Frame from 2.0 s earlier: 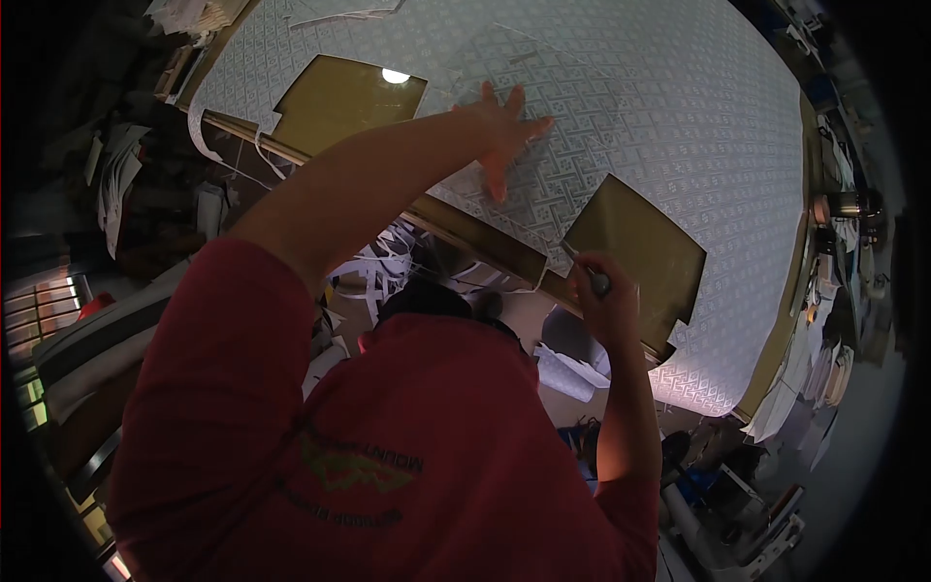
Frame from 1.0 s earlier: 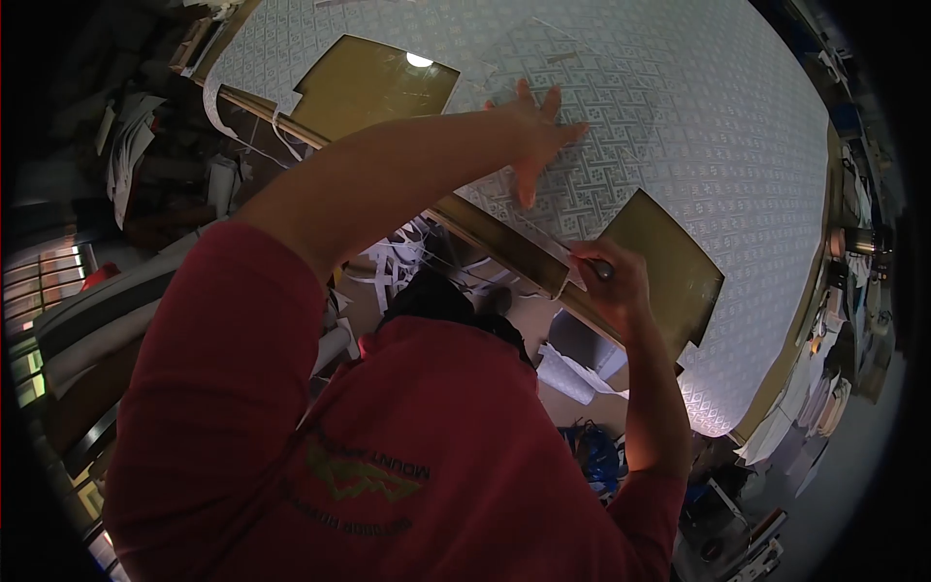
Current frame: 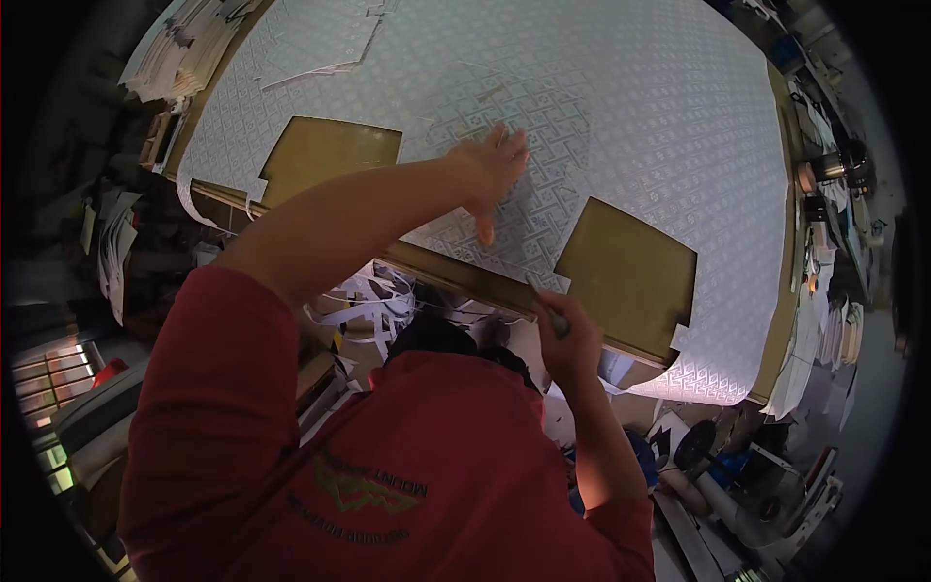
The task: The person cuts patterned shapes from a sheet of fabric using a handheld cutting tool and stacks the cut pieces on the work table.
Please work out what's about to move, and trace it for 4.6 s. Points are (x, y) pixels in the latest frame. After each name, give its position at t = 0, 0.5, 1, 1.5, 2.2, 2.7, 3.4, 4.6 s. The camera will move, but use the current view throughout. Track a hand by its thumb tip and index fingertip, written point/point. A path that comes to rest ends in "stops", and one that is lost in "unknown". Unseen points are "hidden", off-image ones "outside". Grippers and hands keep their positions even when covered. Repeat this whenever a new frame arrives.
metal cutting knife with gray handle: (551, 313) (573, 300) (558, 296) (579, 246) (610, 209) (600, 194) (583, 210) (601, 182)
left hand: (477, 237)/(523, 151) (479, 240)/(548, 172) (480, 240)/(542, 168) unknown
right hand: (536, 306)/(541, 296) (568, 293)/(573, 291) (553, 284)/(560, 288) (571, 237)/(579, 241) (603, 210)/(606, 207) (590, 198)/(592, 193) (579, 202)/(583, 201) (592, 177)/(600, 174)

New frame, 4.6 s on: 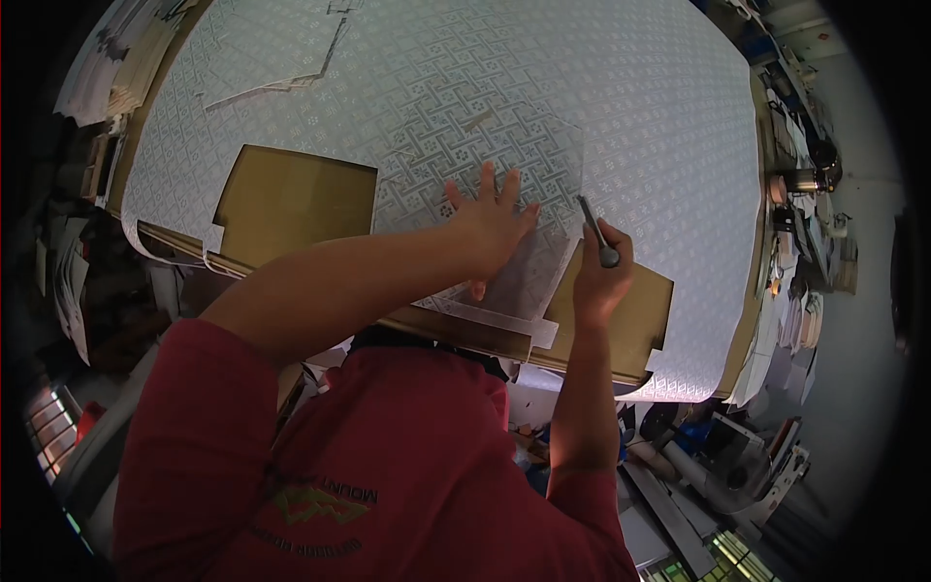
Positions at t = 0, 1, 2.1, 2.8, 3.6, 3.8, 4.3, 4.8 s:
metal cutting knife with gray handle: (598, 234) (611, 215) (603, 222) (604, 193) (616, 138) (614, 127) (472, 68) (462, 52)
right hand: (589, 229)/(597, 225) (604, 221)/(604, 215) (599, 217)/(601, 215) (593, 189)/(601, 189) (611, 138)/(611, 133) (607, 133)/(607, 128) (463, 74)/(462, 68) (458, 61)/(455, 55)

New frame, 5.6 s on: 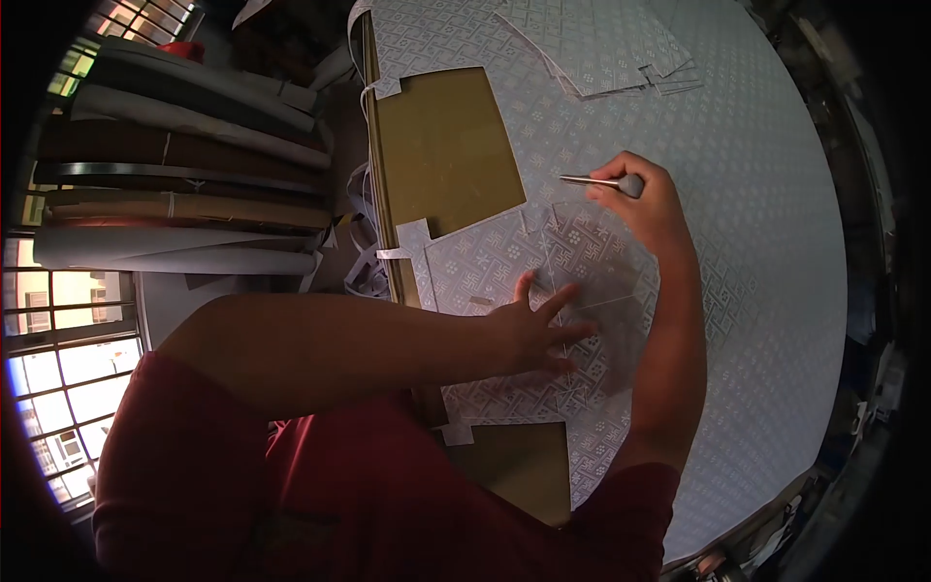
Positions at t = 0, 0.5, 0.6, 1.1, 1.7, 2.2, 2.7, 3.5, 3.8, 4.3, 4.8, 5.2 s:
metal cutting knife with gray handle: (607, 182) (589, 243) (588, 241) (585, 239) (589, 231) (596, 221) (567, 213) (550, 243) (546, 242) (544, 236) (544, 188) (417, 234)
left hand: (553, 376)/(581, 338) (567, 378)/(580, 314) (562, 380)/(579, 317) (526, 376)/(574, 366) (546, 383)/(577, 362) (564, 376)/(585, 316) (572, 373)/(585, 316) (554, 381)/(574, 350) (541, 374)/(568, 330) (596, 321)/(590, 289) (572, 370)/(598, 322) (543, 384)/(575, 352)
right hand: (589, 193)/(591, 189) (576, 238)/(584, 234) (574, 237)/(583, 233) (572, 235)/(581, 231) (577, 227)/(586, 224) (585, 227)/(591, 220) (556, 229)/(563, 219) (540, 238)/(549, 235) (534, 235)/(544, 233) (532, 232)/(541, 228) (541, 201)/(544, 191) (426, 244)/(420, 232)

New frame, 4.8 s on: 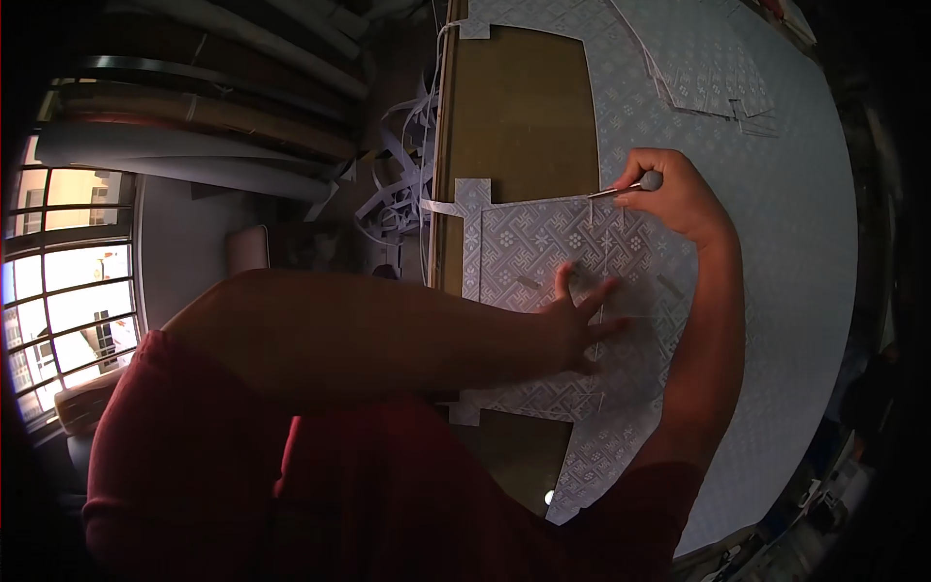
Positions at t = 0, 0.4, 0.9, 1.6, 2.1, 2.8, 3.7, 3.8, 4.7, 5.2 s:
metal cutting knife with gray handle: (630, 188) (487, 196) (651, 384) (537, 438) (530, 435) (532, 392) (497, 370) (499, 367) (508, 348) (509, 346)
clear plastic template: (586, 308) (586, 308) (586, 308) (566, 313) (599, 319) (570, 250) (598, 280) (592, 277) (607, 263) (590, 275)
notched patterned fabric piece: (586, 308) (586, 308) (586, 308) (568, 316) (595, 321) (564, 219) (670, 92) (761, 84) stops
left hand: (593, 374)/(631, 333) (568, 384)/(602, 357) (525, 338)/(575, 318) (522, 251)/(548, 205) (558, 241)/(546, 244) (497, 157)/(527, 151) outside (620, 6)/(654, 1) (677, 57)/(703, 53) (524, 24)/(549, 11)
right hand: (623, 200)/(629, 191) (494, 210)/(491, 195) (637, 402)/(642, 397) (527, 415)/(544, 419) (528, 408)/(540, 415) (518, 357)/(535, 374) (513, 348)/(520, 366) (509, 347)/(513, 362) (530, 316)/(526, 338) (516, 306)/(523, 331)

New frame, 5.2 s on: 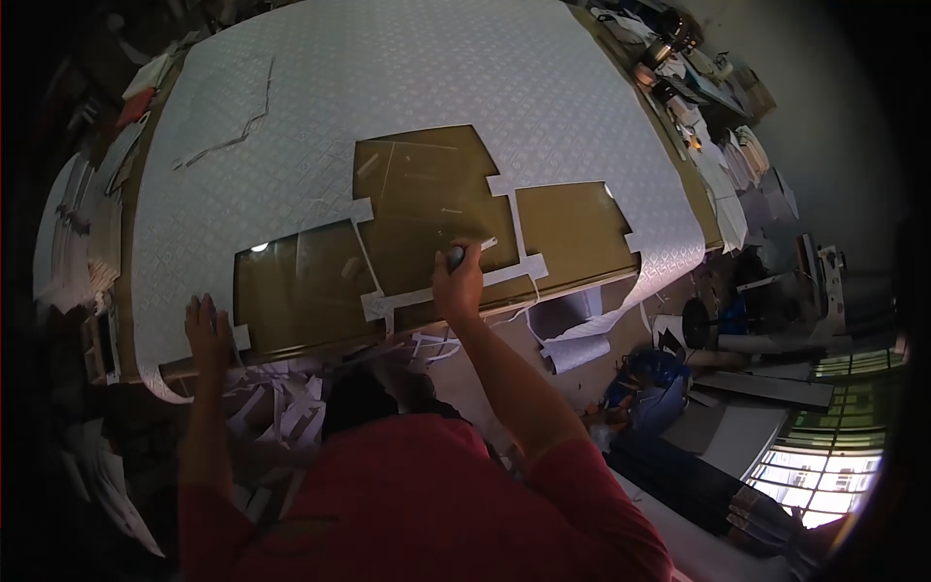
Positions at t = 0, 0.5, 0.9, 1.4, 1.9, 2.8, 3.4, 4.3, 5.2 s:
metal cutting knife with gray handle: (468, 252) (467, 248) (473, 241) (372, 308) (238, 287) (249, 283) (244, 283) (259, 282) (227, 281)
clear plastic template: (404, 214) (390, 232) (396, 225) (295, 253) (188, 288) (174, 284) (173, 284) (202, 284) (187, 289)
left hand: (222, 310)/(207, 291) (238, 358)/(215, 339) (234, 362)/(217, 339) (171, 310)/(158, 283) (142, 302)/(137, 300) (143, 260)/(143, 249) (131, 241)/(130, 241) (120, 336)/(119, 336) (134, 373)/(127, 361)
right hand: (440, 256)/(455, 245) (444, 249)/(458, 239) (453, 240)/(469, 229) (346, 293)/(372, 282) (226, 289)/(235, 278) (235, 297)/(243, 282) (231, 295)/(239, 281) (246, 290)/(254, 276) (218, 291)/(224, 270)

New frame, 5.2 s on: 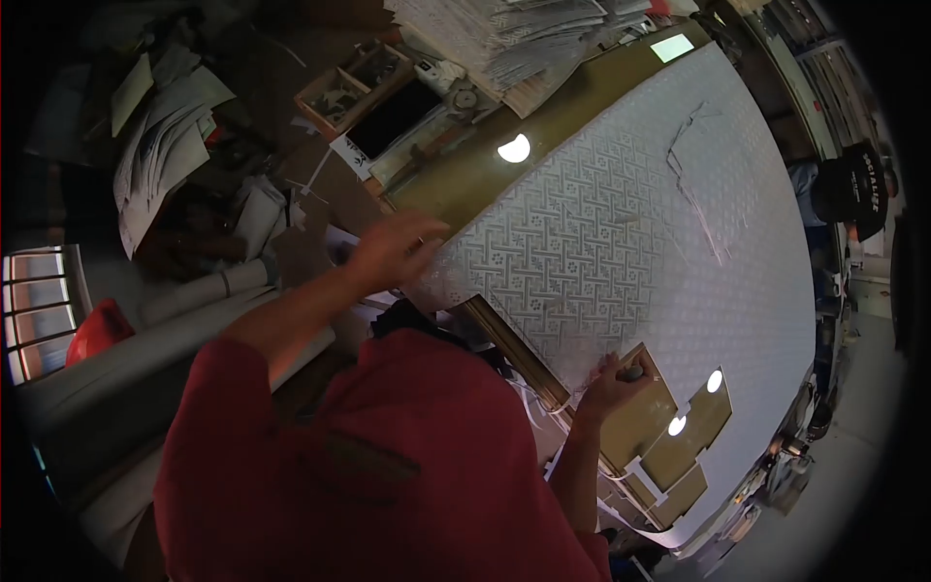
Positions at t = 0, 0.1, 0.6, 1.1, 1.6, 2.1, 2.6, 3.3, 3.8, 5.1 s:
metal cutting knife with gray handle: (633, 372) (632, 370) (627, 374) (607, 390) (607, 396) (604, 393) (604, 393) (609, 394) (659, 354) (675, 344)
clear plastic template: (570, 268) (571, 267) (582, 262) (585, 262) (591, 271) (594, 273) (588, 263) (594, 268) (611, 275) (594, 264)
left hand: (433, 248)/(440, 226) (484, 259)/(499, 234) (510, 267)/(535, 230) (547, 256)/(578, 214) (551, 255)/(581, 220) (550, 253)/(583, 212) (551, 252)/(584, 204) (553, 254)/(585, 205) (553, 256)/(582, 207) (557, 249)/(588, 205)
right hand: (613, 354)/(636, 355) (607, 355)/(631, 353) (595, 361)/(619, 359) (564, 375)/(596, 377) (571, 382)/(597, 384) (572, 380)/(595, 383) (572, 379)/(593, 383) (570, 381)/(599, 384) (623, 344)/(646, 346) (653, 333)/(661, 331)

